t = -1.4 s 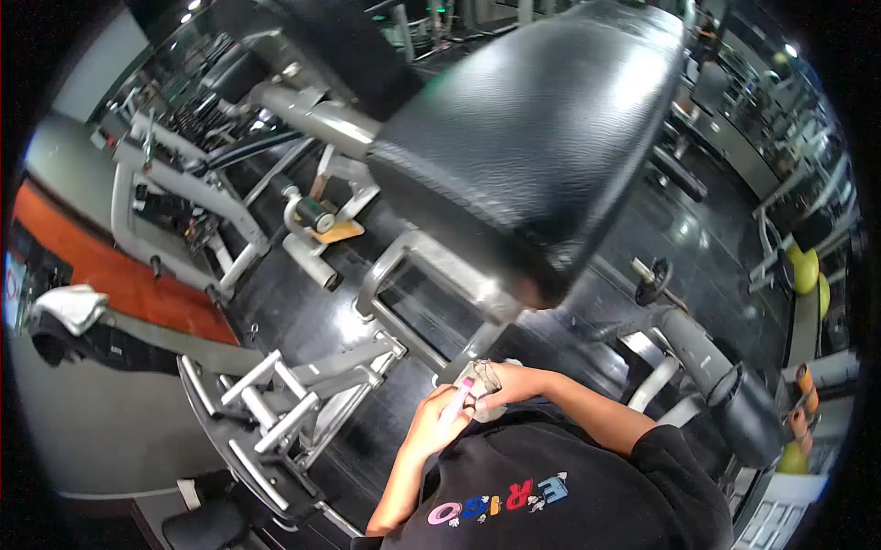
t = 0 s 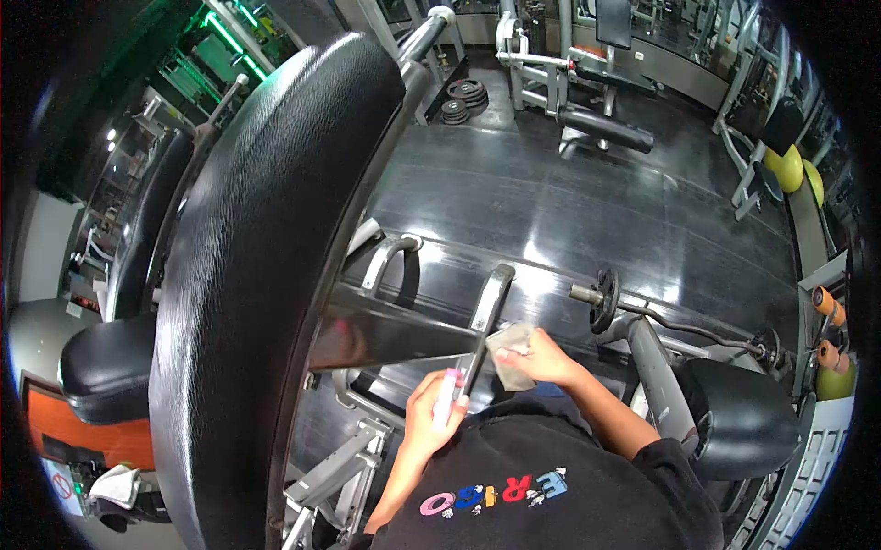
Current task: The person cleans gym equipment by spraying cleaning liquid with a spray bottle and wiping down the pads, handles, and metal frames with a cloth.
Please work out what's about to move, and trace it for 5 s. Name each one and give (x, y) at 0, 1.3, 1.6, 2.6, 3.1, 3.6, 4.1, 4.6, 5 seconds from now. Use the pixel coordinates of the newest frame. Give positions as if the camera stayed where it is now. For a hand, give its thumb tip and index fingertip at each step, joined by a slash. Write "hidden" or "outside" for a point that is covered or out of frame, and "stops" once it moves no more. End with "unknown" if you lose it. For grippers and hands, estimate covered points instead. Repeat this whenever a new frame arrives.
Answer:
clear spray bottle with pink nozzle: (446, 400) (433, 241) (439, 185) (429, 148) (457, 88) (421, 94) (356, 121) (321, 151) (249, 175)
gray cleaning cloth: (511, 356) (461, 143) (462, 97) (453, 94) (468, 43) (421, 45) (371, 91) (311, 133) (284, 166)
left hand: (464, 401)/(460, 382) (455, 223)/(441, 227) (453, 172)/(444, 175) (440, 139)/(433, 144) (462, 81)/(456, 84) (423, 87)/(418, 92) (355, 114)/(352, 120) (306, 155)/(300, 164) (222, 179)/(203, 202)
right hand: (499, 358)/(497, 346) (451, 152)/(446, 150) (449, 101)/(440, 105) (450, 97)/(439, 103) (465, 45)/(462, 51) (425, 46)/(418, 53) (368, 93)/(364, 99) (309, 135)/(300, 144) (286, 167)/(279, 177)

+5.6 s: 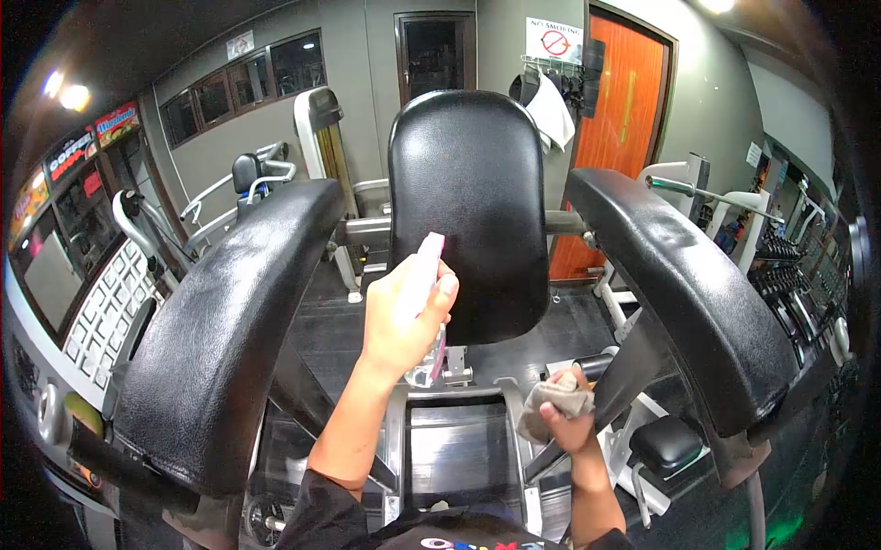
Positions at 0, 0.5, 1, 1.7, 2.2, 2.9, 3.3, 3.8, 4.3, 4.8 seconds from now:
clear spray bottle with pink nozzle: (425, 323) (418, 272) (429, 291) (397, 352) (399, 365) (402, 384) (405, 389) stops
gray cleaning cloth: (553, 406) (551, 365) (562, 359) (539, 321) (534, 118) (513, 136) (501, 130) (503, 147) (504, 160) (494, 160)
left hand: (452, 281)/(444, 244) (446, 238)/(437, 244) (441, 263)/(441, 249) (393, 333)/(396, 316) (411, 348)/(410, 320) (416, 375)/(418, 347) (423, 381)/(422, 376) (417, 388)/(415, 383) stops
right hand: (536, 406)/(550, 386) (533, 361)/(541, 345) (545, 359)/(554, 340) (523, 327)/(528, 308) (536, 122)/(535, 102) (512, 152)/(506, 122) (504, 140)/(495, 115) (491, 165)/(486, 137) (485, 175)/(481, 151) (474, 182)/(472, 156)

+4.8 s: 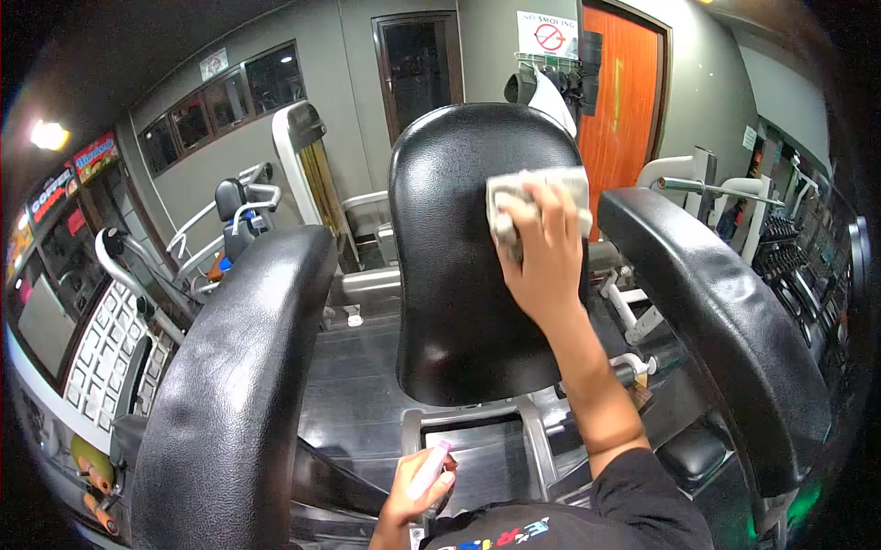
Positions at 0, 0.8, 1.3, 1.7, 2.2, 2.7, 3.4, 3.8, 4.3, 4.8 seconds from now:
clear spray bottle with pink nozzle: (432, 476) (437, 475) (431, 478) (427, 477) (419, 484) (431, 470) (430, 471) (424, 476) (408, 475) (413, 483)
gray cleaning cloth: (534, 203) (500, 120) (485, 115) (457, 95) (420, 119) (477, 116) (471, 237) (529, 228) (455, 338) (437, 393)
left hand: (455, 475)/(450, 464) (459, 474)/(456, 465) (454, 478)/(449, 468) (448, 478)/(444, 469) (442, 481)/(438, 471) (454, 472)/(451, 462) (452, 472)/(449, 463) (449, 475)/(449, 452) (426, 475)/(425, 463) (428, 478)/(430, 469)
right hand: (505, 231)/(507, 200) (478, 141)/(478, 110) (461, 135)/(459, 108) (446, 111)/(438, 91) (403, 160)/(387, 144) (461, 154)/(448, 122) (449, 273)/(434, 252) (511, 250)/(505, 219) (439, 364)/(425, 354) (432, 412)/(412, 411)

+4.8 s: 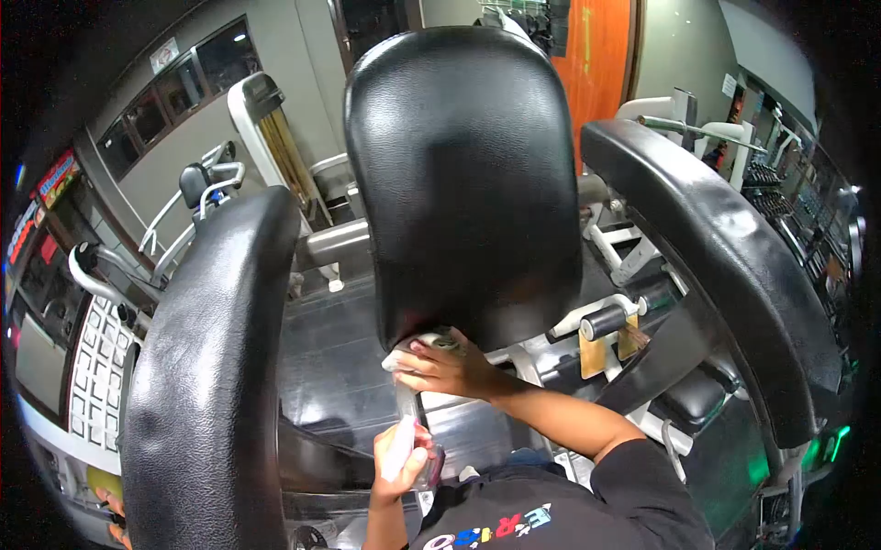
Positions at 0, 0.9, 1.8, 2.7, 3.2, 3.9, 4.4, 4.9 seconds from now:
clear spray bottle with pink nozzle: (410, 455) (455, 450) (466, 462) (463, 432) (498, 424) (485, 442) (462, 456) (443, 466)
gray cleaning cloth: (424, 352) (565, 255) (455, 312) (589, 330) (598, 326) (534, 340) (446, 343) (501, 72)
left hand: (425, 448)/(426, 437) (481, 450)/(476, 439) (494, 458)/(486, 445) (482, 424)/(480, 398) (517, 417)/(517, 385) (507, 436)/(499, 423) (482, 450)/(468, 444) (465, 460)/(457, 447)
right hand: (421, 374)/(399, 375) (542, 270)/(547, 251) (427, 344)/(408, 331) (604, 327)/(607, 309) (608, 326)/(600, 308) (523, 361)/(529, 357) (446, 372)/(429, 369) (492, 97)/(478, 59)

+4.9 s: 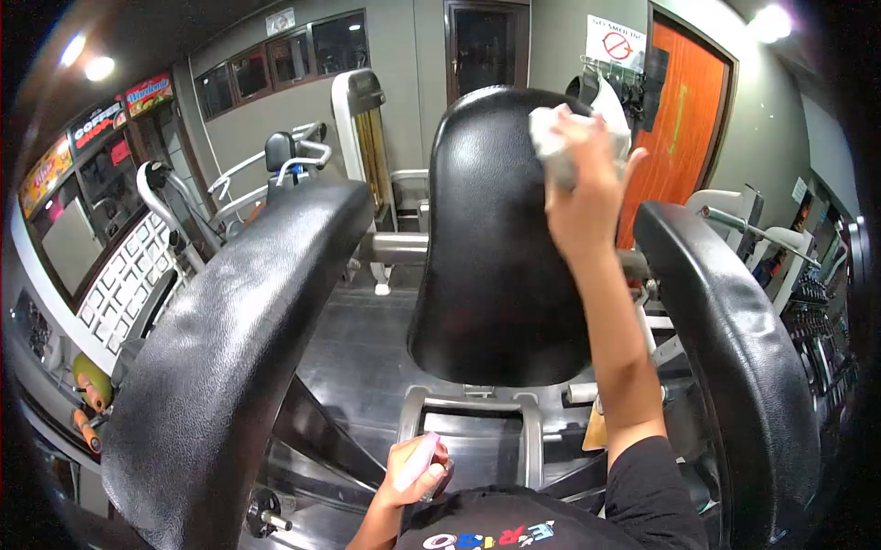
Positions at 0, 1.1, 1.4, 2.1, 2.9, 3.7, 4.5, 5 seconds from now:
clear spray bottle with pink nozzle: (423, 466) (417, 441) (394, 453) (383, 450) (416, 456) (465, 462) (427, 436) (426, 460)
gray cleaning cloth: (571, 142) (423, 171) (412, 189) (482, 234) (610, 167) (633, 247) (620, 362) (494, 280)
left hand: (444, 467)/(441, 455) (436, 446)/(439, 437) (408, 452)/(411, 437) (398, 450)/(401, 438) (434, 460)/(432, 450) (486, 468)/(483, 458) (454, 434)/(447, 426) (448, 458)/(445, 432)
right hand: (560, 162)/(554, 127) (415, 195)/(400, 187) (411, 224)/(407, 216) (472, 254)/(447, 232) (610, 182)/(613, 144) (625, 253)/(640, 232) (613, 368)/(630, 343) (468, 299)/(453, 285)

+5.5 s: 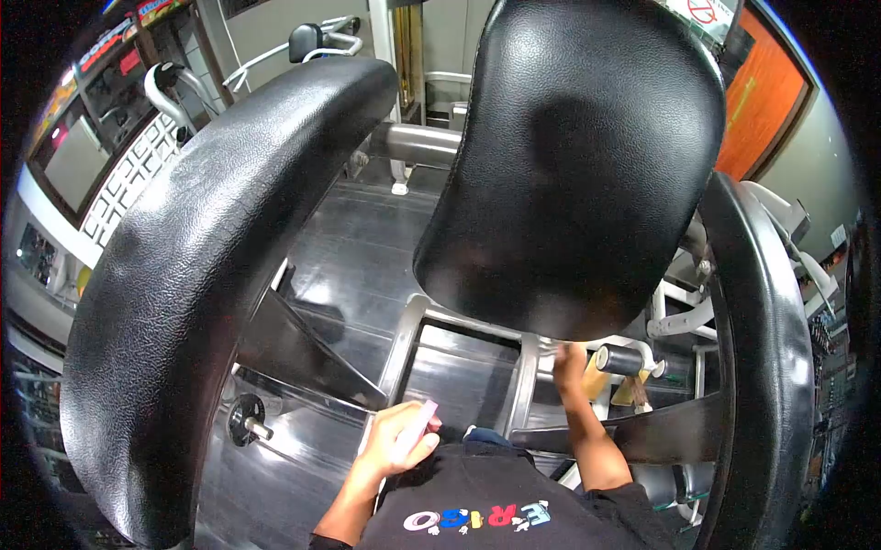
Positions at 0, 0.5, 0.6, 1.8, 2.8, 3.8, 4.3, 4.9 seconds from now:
clear spray bottle with pink nozzle: (414, 433) (465, 440) (466, 446) outside (61, 333) (127, 87) (134, 91) (108, 145)
gray cleaning cloth: (503, 302) (485, 340) (493, 336) (460, 360) (423, 300) (405, 317) (402, 316) (196, 165)
left hand: (440, 436)/(432, 421) (488, 442)/(485, 428) (487, 449)/(483, 436) outside/(263, 540) (103, 93)/(142, 103) outside/(236, 13) outside/(210, 19) (142, 48)/(144, 50)
right hand: (559, 346)/(560, 334) (509, 317)/(494, 316) (517, 319)/(501, 318) (456, 356)/(487, 312) (408, 328)/(407, 277) (412, 343)/(389, 298) (407, 339)/(383, 295) (214, 207)/(148, 196)

